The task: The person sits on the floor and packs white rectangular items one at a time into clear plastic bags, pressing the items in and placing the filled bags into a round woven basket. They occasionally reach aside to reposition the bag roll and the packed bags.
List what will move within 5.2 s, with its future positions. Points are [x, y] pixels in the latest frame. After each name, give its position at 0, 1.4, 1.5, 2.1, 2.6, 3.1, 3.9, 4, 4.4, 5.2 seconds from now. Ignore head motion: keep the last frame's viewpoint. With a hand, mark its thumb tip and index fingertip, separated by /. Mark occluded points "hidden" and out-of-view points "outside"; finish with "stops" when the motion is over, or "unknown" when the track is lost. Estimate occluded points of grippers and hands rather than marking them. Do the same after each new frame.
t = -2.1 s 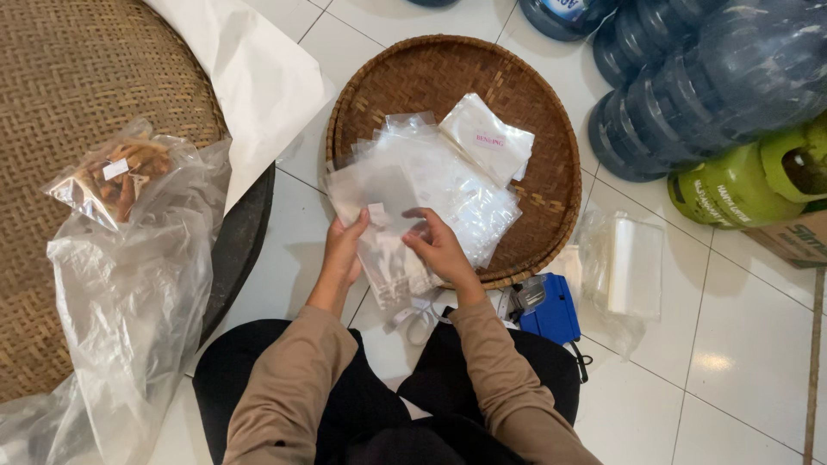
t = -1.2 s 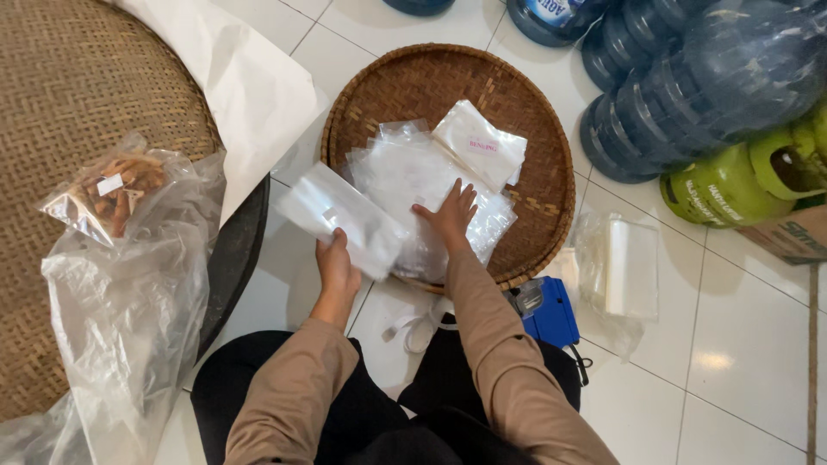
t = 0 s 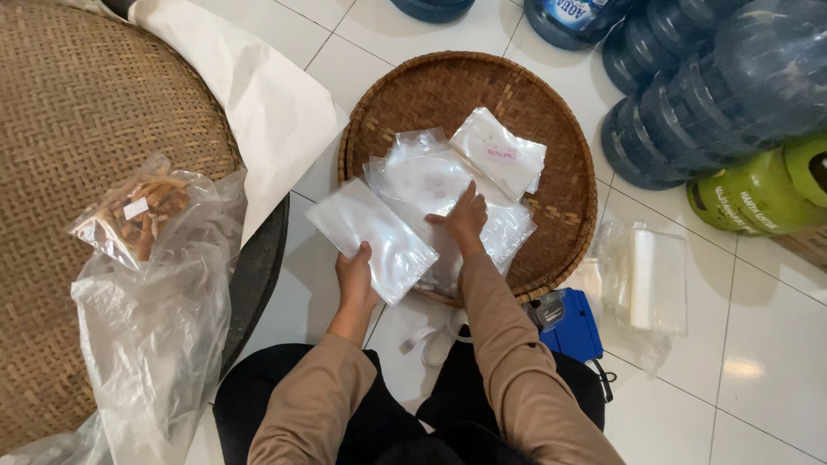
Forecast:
stack of clear plastic bags: [372, 240] [369, 239] [371, 238] [396, 242] [376, 243] [387, 245] [392, 238] [378, 240] [377, 242] [366, 239]
clear plastic bag: hidden [445, 205] [471, 209] hidden hidden hidden hidden hidden hidden hidden
clear plastic bag: hidden hidden hidden hidden [414, 173] [460, 194] hidden hidden hidden hidden
clear plastic bag: hidden hidden hidden hidden hidden hidden hidden [440, 196] [461, 194] hidden
left hand: [367, 246]/[361, 233] [375, 240]/[367, 230] [377, 242]/[370, 231] [393, 240]/[398, 234] [374, 247]/[367, 234] [387, 246]/[383, 237] [395, 244]/[391, 231] [384, 246]/[381, 235] [379, 246]/[375, 236] [376, 246]/[368, 234]
right hand: [429, 213]/[476, 175] [447, 215]/[490, 196] [478, 212]/[505, 201] [420, 240]/[419, 231] [434, 205]/[447, 155] [500, 205]/[521, 192] [429, 241]/[430, 224] [446, 208]/[469, 198] [476, 207]/[491, 204] [428, 223]/[453, 210]

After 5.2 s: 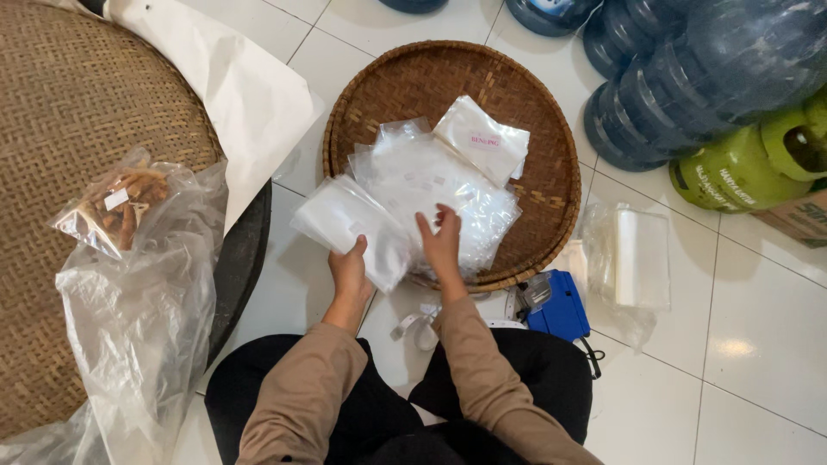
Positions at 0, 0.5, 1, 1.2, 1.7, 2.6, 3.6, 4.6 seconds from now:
stack of clear plastic bags: [354, 231] [359, 234] [380, 230] [383, 228] [370, 218] [390, 231] [387, 218] [369, 213]
clear plastic bag: [437, 185] [462, 198] [428, 202] [409, 209] hidden hidden hidden hidden
left hand: [364, 237]/[356, 227] [369, 240]/[362, 229] [380, 232]/[380, 223] [392, 238]/[382, 222] [385, 230]/[374, 214] [399, 245]/[393, 225] [403, 242]/[395, 219] [386, 234]/[375, 214]
right hand: [415, 213]/[439, 199] [495, 210]/[500, 208] [474, 218]/[470, 221] [458, 220]/[450, 226] [414, 244]/[438, 211] [417, 250]/[428, 216] [459, 238]/[430, 218] [388, 249]/[392, 243]

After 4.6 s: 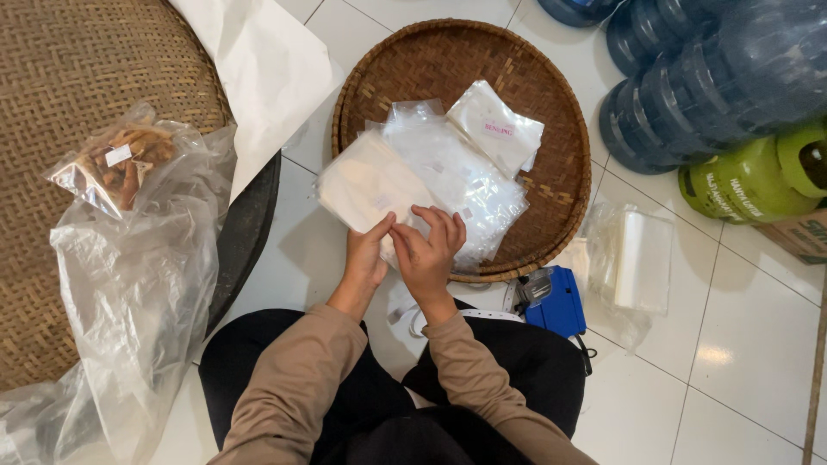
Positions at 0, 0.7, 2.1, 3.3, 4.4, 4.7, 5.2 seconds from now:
stack of clear plastic bags: [376, 194] [374, 189] [355, 202] [384, 196] [401, 211] [364, 197] [333, 200]
clear plastic bag: hidden [441, 172] [489, 161] hidden hidden hidden hidden
left hand: [392, 217]/[381, 195] [396, 215]/[391, 201] [373, 215]/[358, 198] [395, 219]/[389, 199] [386, 214]/[399, 208] [365, 203]/[362, 192] [320, 203]/[308, 193]
right hand: [393, 232]/[398, 226] [397, 228]/[401, 224] [512, 187]/[519, 174] [474, 214]/[467, 197] [448, 218]/[450, 196] [436, 214]/[447, 186] [439, 245]/[432, 237]

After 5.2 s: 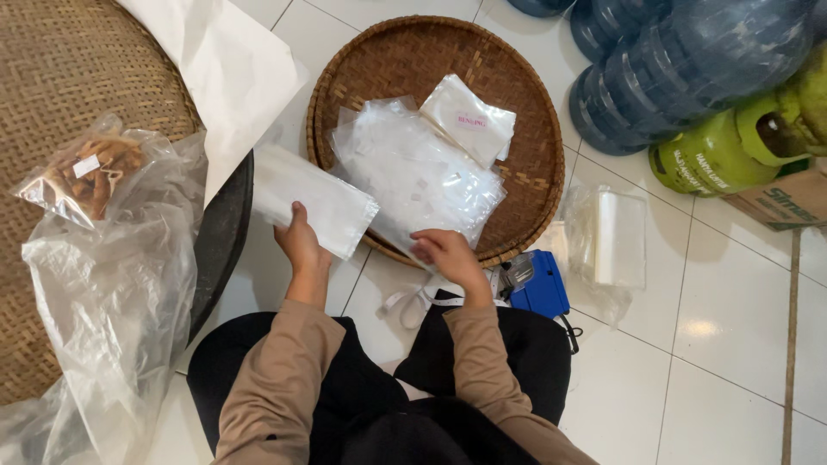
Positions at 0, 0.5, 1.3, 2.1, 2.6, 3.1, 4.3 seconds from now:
stack of clear plastic bags: [313, 201] [357, 203] [323, 198] [347, 193] [409, 231] [388, 211] [372, 237]
clear plastic bag: [394, 222] [382, 209] hidden hidden hidden hidden hidden
clear plastic bag: hidden hidden hidden [401, 119] [409, 214] hidden hidden
left hand: [300, 206]/[287, 197] [349, 196]/[358, 186] [303, 204]/[289, 191] [346, 199]/[336, 183] [393, 216]/[401, 209] [379, 222]/[366, 199] [359, 246]/[351, 231]
right hand: [421, 239]/[413, 231] [420, 243]/[404, 234] [405, 213]/[430, 181] [437, 135]/[431, 127] [439, 183]/[432, 174] [401, 227]/[407, 209] [384, 250]/[390, 241]

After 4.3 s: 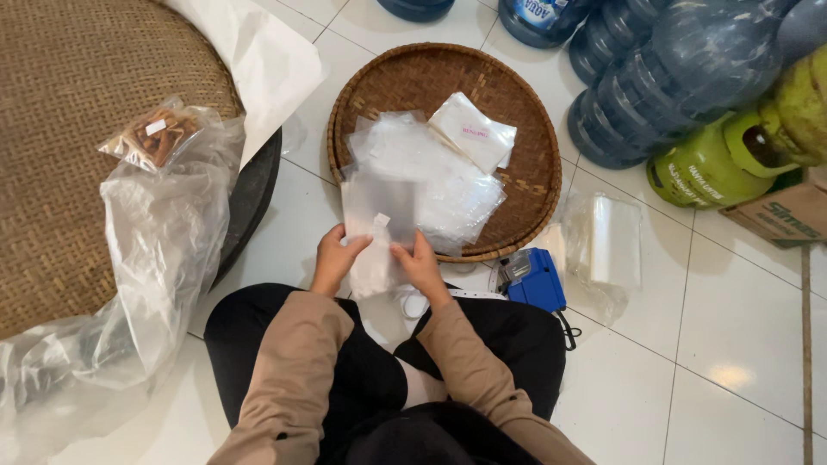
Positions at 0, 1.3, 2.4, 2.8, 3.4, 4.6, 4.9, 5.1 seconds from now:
stack of clear plastic bags: [380, 232] [381, 219] [356, 209] [379, 215] [358, 212] [359, 216] [360, 215] [363, 210]
clear plastic bag: hidden hidden [448, 184] [387, 209] hidden hidden hidden hidden
clear plastic bag: hidden hidden hidden hidden hidden [426, 173] [434, 164] [418, 142]
left hand: [368, 239]/[362, 227] [371, 213]/[379, 206] [351, 209]/[349, 198] [357, 204]/[373, 202] [352, 209]/[349, 199] [358, 214]/[354, 207] [359, 212]/[354, 202] [361, 208]/[358, 197]
right hand: [391, 244]/[397, 237] [445, 222]/[439, 212] [484, 187]/[488, 183] [400, 211]/[403, 197] [433, 198]/[454, 191] [447, 188]/[464, 180] [478, 174]/[480, 166] [474, 173]/[474, 164]

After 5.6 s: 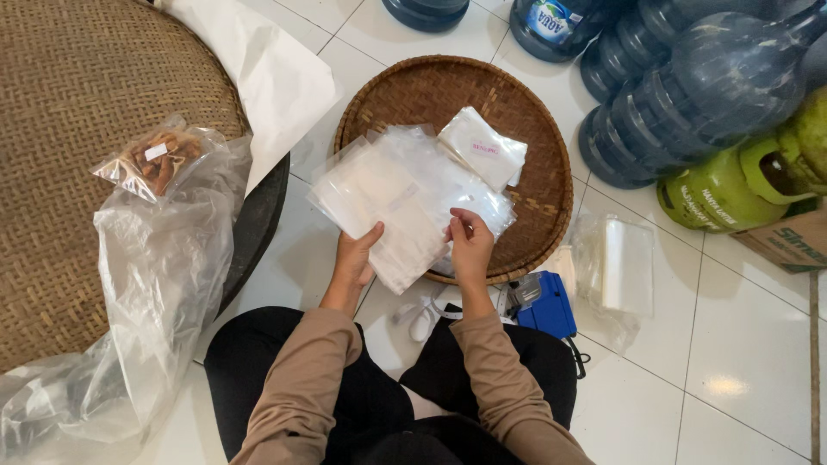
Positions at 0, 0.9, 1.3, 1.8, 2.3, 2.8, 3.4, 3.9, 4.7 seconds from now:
stack of clear plastic bags: [379, 220] [379, 209] [405, 212] [404, 216] [384, 217] [353, 219] [359, 221] [424, 253] [392, 231]
clear plastic bag: hidden hidden hidden hidden hidden [452, 201] [531, 199] [478, 255] hidden
left hand: [382, 226]/[374, 207] [386, 230]/[377, 205] [421, 263]/[420, 230] [416, 252]/[413, 234] [401, 242]/[395, 220] [371, 232]/[361, 216] [378, 237]/[370, 222] [419, 267]/[422, 248] [390, 237]/[388, 226]
right hand: [454, 219]/[452, 212] [463, 242]/[429, 223] [453, 245]/[430, 225] [463, 243]/[430, 223] [461, 221]/[443, 217] [453, 220]/[487, 191] [547, 210]/[551, 202] [490, 216]/[492, 219] [474, 207]/[488, 206]

